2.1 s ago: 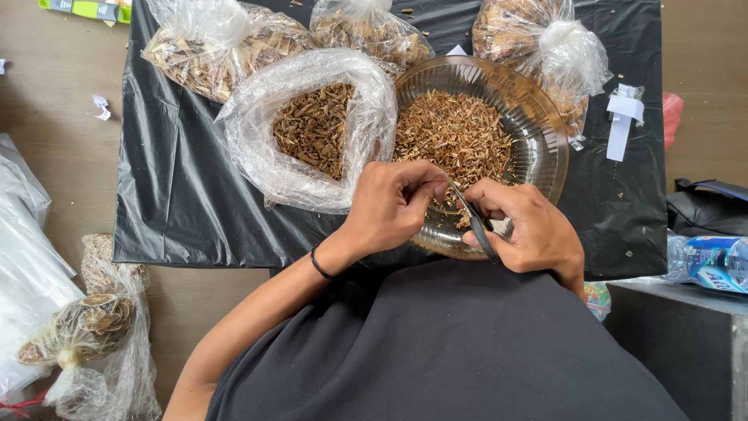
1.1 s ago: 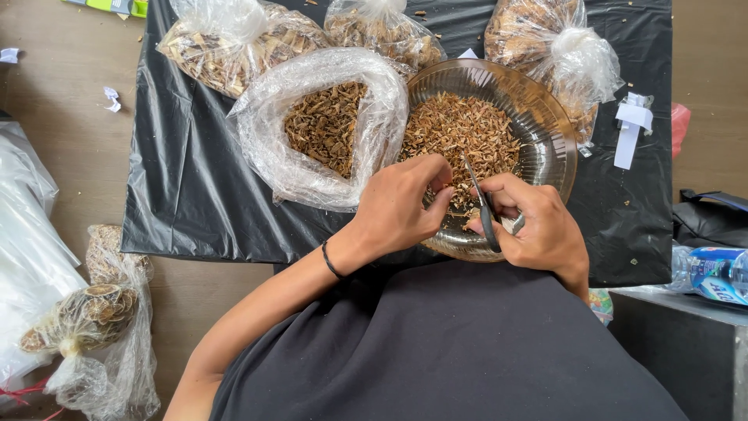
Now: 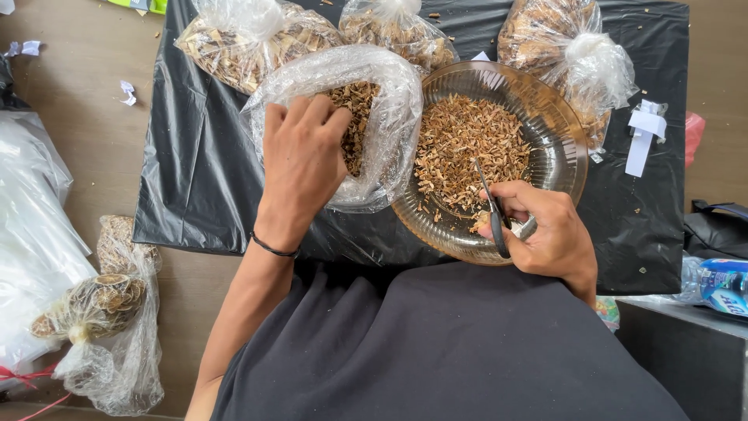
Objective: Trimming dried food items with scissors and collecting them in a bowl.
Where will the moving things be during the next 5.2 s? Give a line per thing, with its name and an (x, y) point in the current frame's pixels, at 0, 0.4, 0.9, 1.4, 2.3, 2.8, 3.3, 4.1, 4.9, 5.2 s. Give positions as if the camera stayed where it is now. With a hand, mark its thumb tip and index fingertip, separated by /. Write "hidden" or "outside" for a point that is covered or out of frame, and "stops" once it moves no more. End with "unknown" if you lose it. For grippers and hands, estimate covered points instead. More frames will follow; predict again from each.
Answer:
pinch of dried brown food pieces: hidden hidden hidden hidden hidden (329, 112) (468, 174) (473, 183) stops
left hand: (322, 134)/(346, 124) (360, 144)/(360, 128) (327, 130)/(338, 130) (351, 142)/(351, 140) (327, 127)/(334, 124) (328, 117)/(335, 108) (465, 178)/(469, 173) (472, 187)/(472, 181) (464, 180)/(469, 179) (464, 181)/(469, 184)

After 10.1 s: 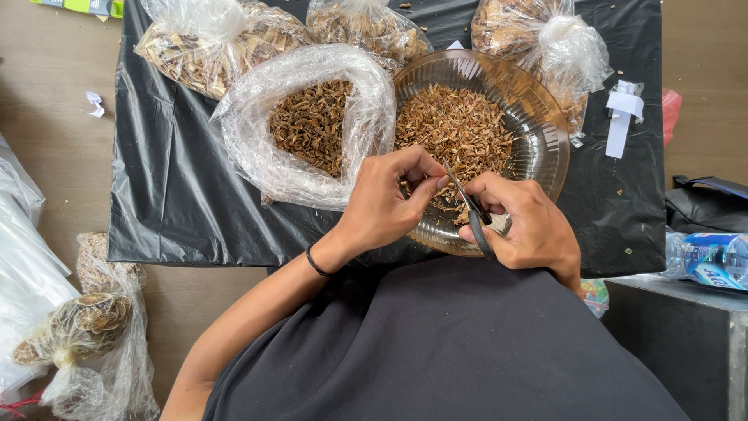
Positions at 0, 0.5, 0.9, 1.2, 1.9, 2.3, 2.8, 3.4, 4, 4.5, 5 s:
left hand: (443, 177)/(447, 179) (441, 178)/(445, 182) (441, 180)/(445, 184) (446, 186)/(450, 188) (443, 174)/(449, 173) (443, 176)/(446, 175) (444, 175)/(452, 185) (438, 179)/(449, 193) (439, 180)/(445, 194) (441, 172)/(446, 182) (443, 173)/(448, 183)

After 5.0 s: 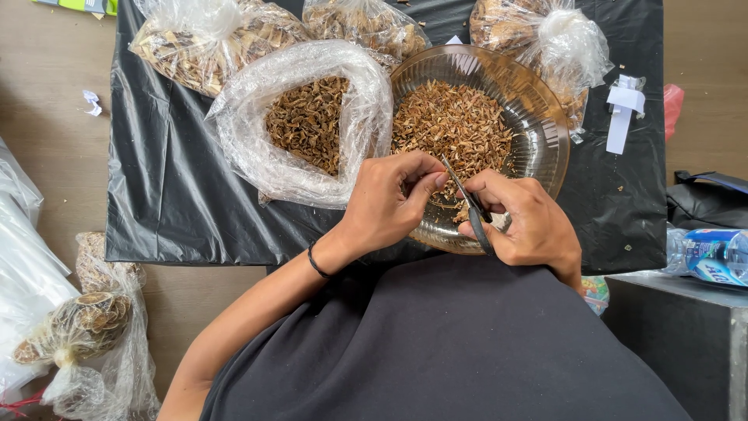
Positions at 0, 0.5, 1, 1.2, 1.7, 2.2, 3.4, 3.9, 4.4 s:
left hand: (441, 170)/(446, 180) (436, 179)/(445, 193) (436, 173)/(445, 185) (438, 173)/(444, 184) (439, 173)/(442, 185) (439, 176)/(442, 190) (439, 176)/(442, 178) (435, 179)/(431, 181) (436, 173)/(433, 176)

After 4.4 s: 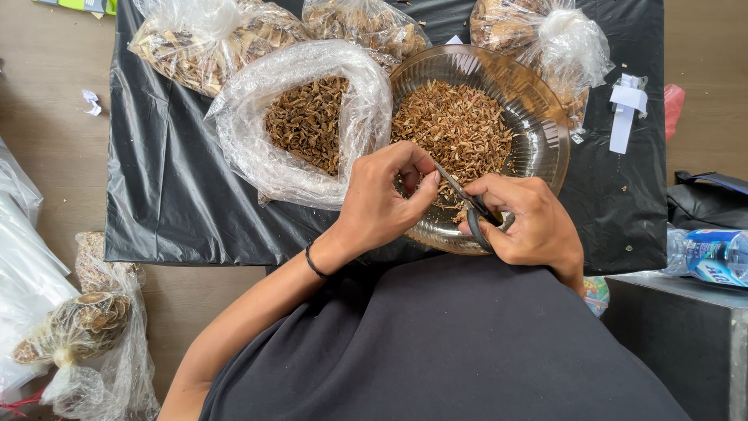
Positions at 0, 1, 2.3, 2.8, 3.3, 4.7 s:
black-handled scissors: (470, 202) (470, 205) (468, 207) (467, 206) (467, 203) (470, 182)
left hand: (435, 173)/(433, 176) (435, 168)/(441, 169) (439, 172)/(441, 187) (437, 176)/(440, 188) (435, 172)/(438, 186) (303, 165)/(286, 154)
right hand: (464, 224)/(464, 200) (461, 227)/(465, 205) (456, 230)/(463, 206) (455, 231)/(461, 203) (457, 225)/(459, 200) (463, 199)/(472, 156)

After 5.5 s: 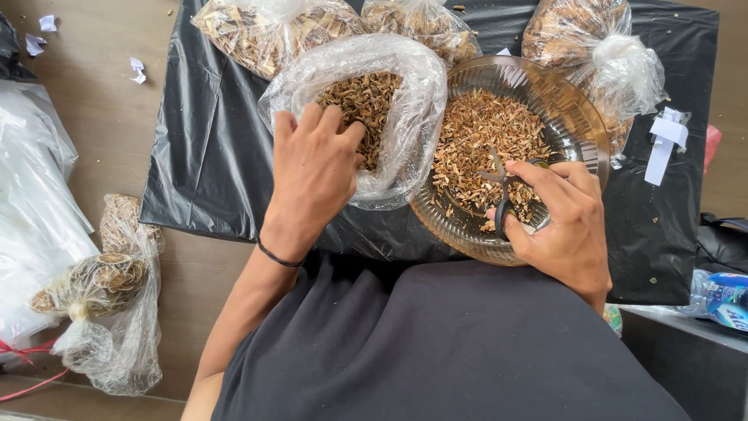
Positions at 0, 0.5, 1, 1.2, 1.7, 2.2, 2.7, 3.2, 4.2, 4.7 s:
black-handled scissors: (505, 192) (507, 191) (508, 191) (515, 191) (526, 211) (514, 208) stops
pinch of dried brown food pieces: hidden hidden hidden (397, 137) (504, 168) (499, 170) (499, 175) (496, 182) (497, 178) (496, 174)
left hand: (357, 154)/(349, 145) (335, 140)/(347, 158) (351, 137)/(364, 138) (391, 143)/(400, 140) (504, 170)/(505, 180) (496, 171)/(497, 185) (493, 176)/(495, 170) (492, 177)/(498, 189) (489, 178)/(497, 183) (488, 174)/(501, 177)
right hand: (513, 213)/(512, 167) (513, 211)/(513, 168) (515, 212)/(513, 168) (501, 205)/(517, 171) (503, 231)/(519, 193) (497, 228)/(507, 197) (497, 227)/(505, 199) (497, 229)/(506, 205) (501, 230)/(510, 209) (497, 227)/(506, 204)

